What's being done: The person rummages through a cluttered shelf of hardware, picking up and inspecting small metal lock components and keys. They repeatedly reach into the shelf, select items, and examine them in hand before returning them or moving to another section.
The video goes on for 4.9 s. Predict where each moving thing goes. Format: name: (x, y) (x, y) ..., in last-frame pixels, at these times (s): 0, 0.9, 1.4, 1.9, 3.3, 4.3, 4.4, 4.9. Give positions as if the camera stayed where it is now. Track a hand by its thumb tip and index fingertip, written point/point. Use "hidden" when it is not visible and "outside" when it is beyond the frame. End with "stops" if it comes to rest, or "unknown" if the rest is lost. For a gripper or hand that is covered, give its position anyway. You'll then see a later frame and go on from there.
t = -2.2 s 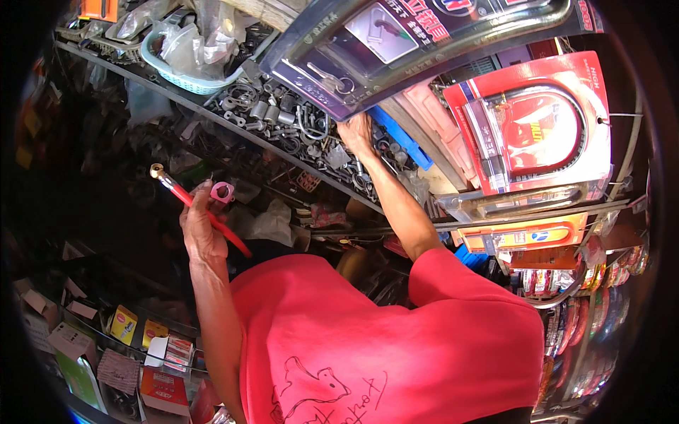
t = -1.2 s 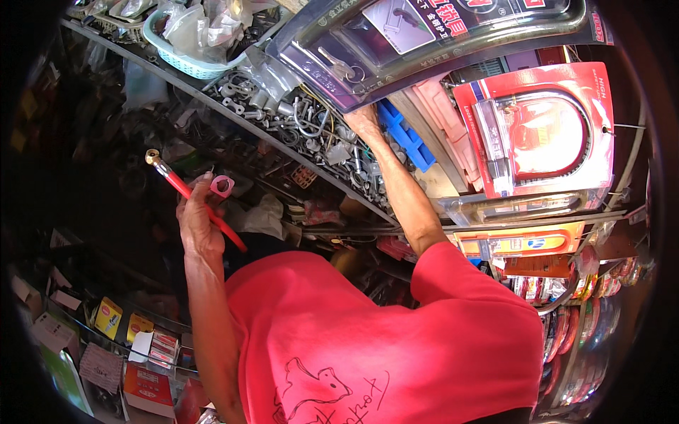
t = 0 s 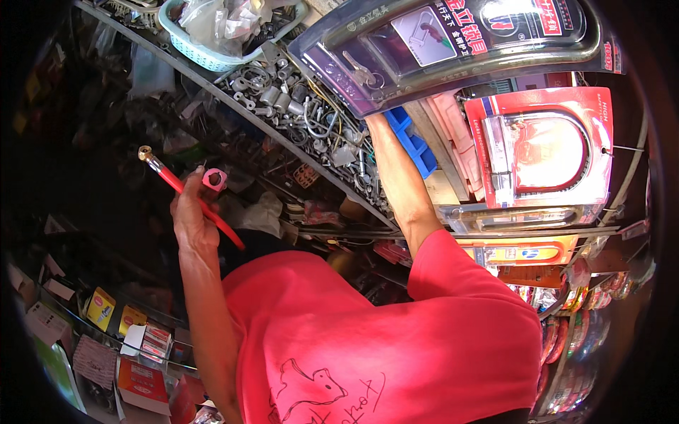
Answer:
red hose with metal end fittings: (195, 199) (192, 198) (185, 207) (169, 215) (174, 222) (170, 228) (170, 227) (189, 218)
silver metal bracket with round hole: (214, 179) (213, 179) (198, 184) (192, 201) (187, 203) (177, 208) (179, 207) (202, 202)
left hand: (199, 169)/(199, 171) (198, 168)/(199, 170) (182, 173)/(188, 175) (181, 190)/(185, 189) (175, 195)/(178, 193) (166, 202)/(170, 200) (168, 201)/(172, 199) (185, 194)/(192, 186)
right hand: (335, 85)/(335, 77) (367, 124)/(371, 121) (346, 116)/(355, 107) (364, 117)/(367, 114) (335, 123)/(335, 125) (327, 116)/(328, 115) (329, 110)/(335, 107) (346, 115)/(348, 117)

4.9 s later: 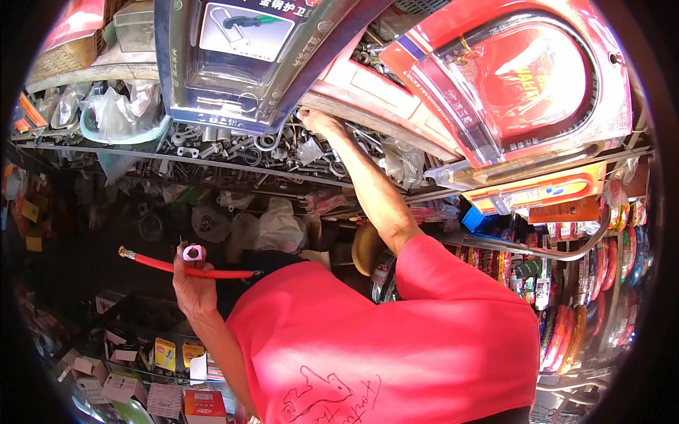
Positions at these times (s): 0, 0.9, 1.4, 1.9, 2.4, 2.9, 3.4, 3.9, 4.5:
red hose with metal end fittings: (189, 271) (186, 274) (183, 260) (163, 246) (165, 254) (132, 288) hidden hidden hidden
silver metal bracket with round hole: (193, 253) (174, 250) (185, 237) (187, 220) (183, 228) (124, 257) (38, 332) hidden hidden
small cylindrical metal sleeve: hidden hidden (289, 136) (219, 205) (196, 221) (166, 201) hidden hidden hidden
left hand: (176, 255)/(180, 244) (160, 256)/(161, 241) (173, 239)/(172, 222) (176, 232)/(175, 210) (178, 235)/(171, 219) (95, 266)/(108, 216) unknown
right hand: (296, 102)/(301, 102) (312, 88)/(303, 96) (296, 125)/(289, 133) (217, 191)/(217, 204) (187, 242)/(178, 221) (195, 150)/(161, 151) unknown

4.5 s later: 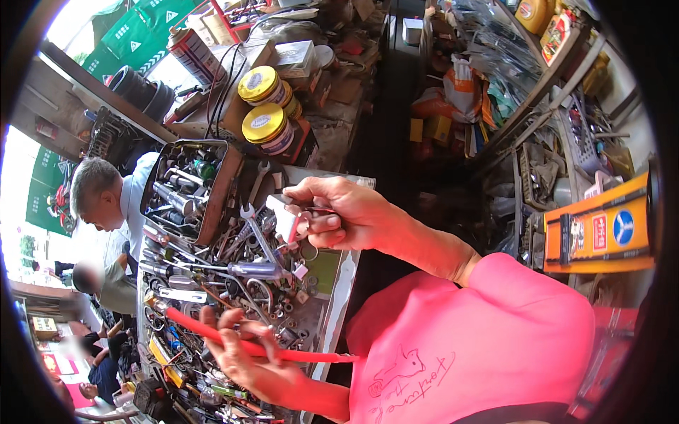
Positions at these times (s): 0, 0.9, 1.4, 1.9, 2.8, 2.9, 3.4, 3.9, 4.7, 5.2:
red hose with metal end fittings: (255, 349) (229, 335) (222, 335) stops
silver metal bracket with round hole: (286, 217) (142, 299) (160, 328) (128, 308) (139, 276) (140, 276) (140, 282) (139, 282) (135, 279) (133, 280)
small cylindrical metal sleeve: hidden hidden hidden (154, 255) (166, 236) (168, 236) (169, 239) (167, 241) stops
left hand: (219, 332)/(205, 311) (202, 329)/(196, 329) (156, 344)/(154, 329) (128, 319)/(124, 304) (137, 282)/(136, 277) (136, 284)/(135, 278) (134, 289)/(136, 282) (141, 285)/(136, 283) (141, 281)/(135, 283) (136, 288)/(131, 282)
right hand: (293, 189)/(298, 205) (130, 290)/(141, 296) (132, 325)/(145, 324) (142, 250)/(137, 246) (161, 235)/(150, 233) (167, 236)/(152, 235) (169, 234)/(154, 239) (169, 235)/(155, 241) stops

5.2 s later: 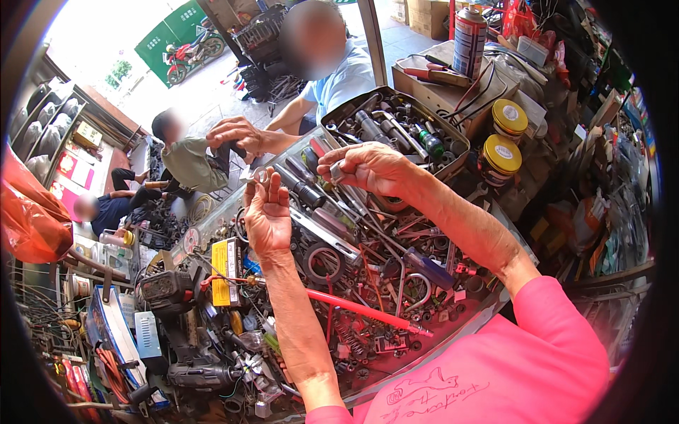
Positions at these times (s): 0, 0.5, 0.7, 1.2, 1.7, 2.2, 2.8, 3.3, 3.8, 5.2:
silver metal bracket with round hole: (260, 177) (270, 182) (272, 182) (277, 185) (319, 247) (351, 288) (390, 312) (429, 350) (450, 409) (445, 394)
small cylindrical metal sleeve: (336, 172) (332, 173) (334, 173) (316, 171) (321, 228) (357, 270) (411, 312) (435, 359) (462, 406) (462, 401)
left hand: (257, 186)/(255, 176) (249, 184)/(264, 175) (252, 182)/(266, 169) (238, 182)/(267, 166) (291, 228)/(311, 216) (331, 271)/(336, 259) (332, 311)/(378, 282) (393, 343)/(420, 328) (433, 422)/(433, 407) outside/(414, 395)
right hand: (344, 167)/(325, 162) (338, 163)/(324, 163) (339, 162)/(325, 162) (323, 156)/(314, 155) (311, 215)/(300, 202) (352, 294)/(337, 260) (413, 306)/(404, 294) (449, 352)/(431, 338) (464, 355)/(460, 353) (465, 358)/(458, 362)

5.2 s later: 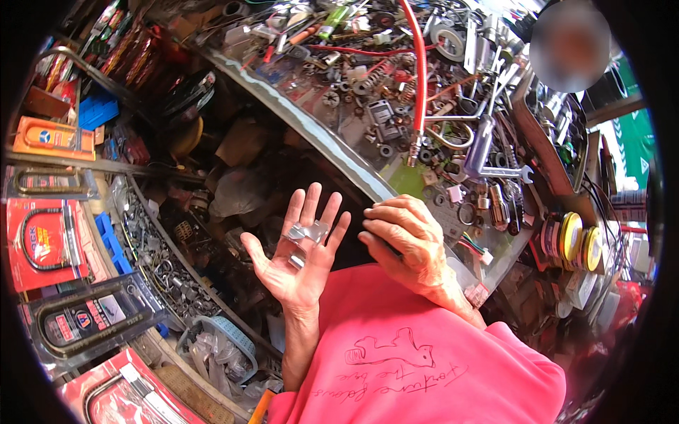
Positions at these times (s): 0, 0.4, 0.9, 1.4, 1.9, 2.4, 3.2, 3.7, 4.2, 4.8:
silver metal bracket with round hole: (307, 232) (345, 225) (350, 226) (295, 254) (212, 260) (176, 278) (199, 226) (205, 206) (165, 179) (185, 200)
small cylindrical metal sleeve: (297, 261) (315, 268) (314, 279) (294, 274) (218, 267) (183, 283) hidden hidden (188, 204) (200, 207)
left hand: (245, 230)/(302, 188) (260, 228)/(335, 196) (258, 239)/(332, 208) (270, 246)/(290, 238) (197, 259)/(204, 248) (166, 280)/(169, 271) (185, 222)/(190, 215) (189, 207)/(197, 197) (159, 217)/(177, 187) (172, 215)/(187, 188)
right hand: (369, 239)/(371, 224) (370, 240)/(373, 222) (372, 229)/(377, 216) (380, 229)/(380, 222) (350, 169)/(348, 163) (293, 173)/(287, 166) (198, 206)/(185, 193) (203, 199)/(200, 194) (170, 173)/(169, 163) (179, 194)/(178, 188)

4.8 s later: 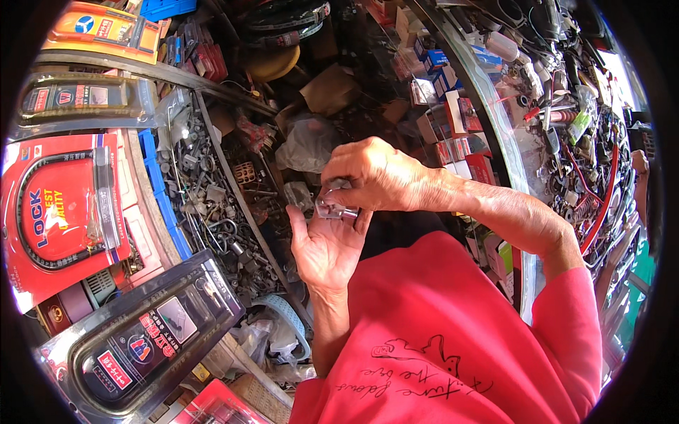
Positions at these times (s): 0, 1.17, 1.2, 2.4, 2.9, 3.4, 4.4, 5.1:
silver metal bracket with round hole: (332, 201) (324, 221) (326, 221) (331, 230) (327, 236) (326, 231) (324, 241) (332, 242)
small cylindrical metal sleeve: (346, 214) (345, 227) (346, 226) (353, 234) (350, 236) hidden hidden hidden
left hand: (292, 205)/(330, 179) (287, 220)/(328, 195) (288, 219)/(329, 194) (296, 222)/(336, 198) (297, 220)/(336, 198) (327, 223)/(339, 206) (296, 225)/(334, 231) (327, 234)/(337, 204)
right hand: (336, 199)/(331, 185) (337, 214)/(327, 206) (337, 214)/(328, 206) (343, 221)/(345, 210) (342, 226)/(343, 212) (340, 221)/(340, 210) (345, 254)/(342, 246) (357, 255)/(353, 245)

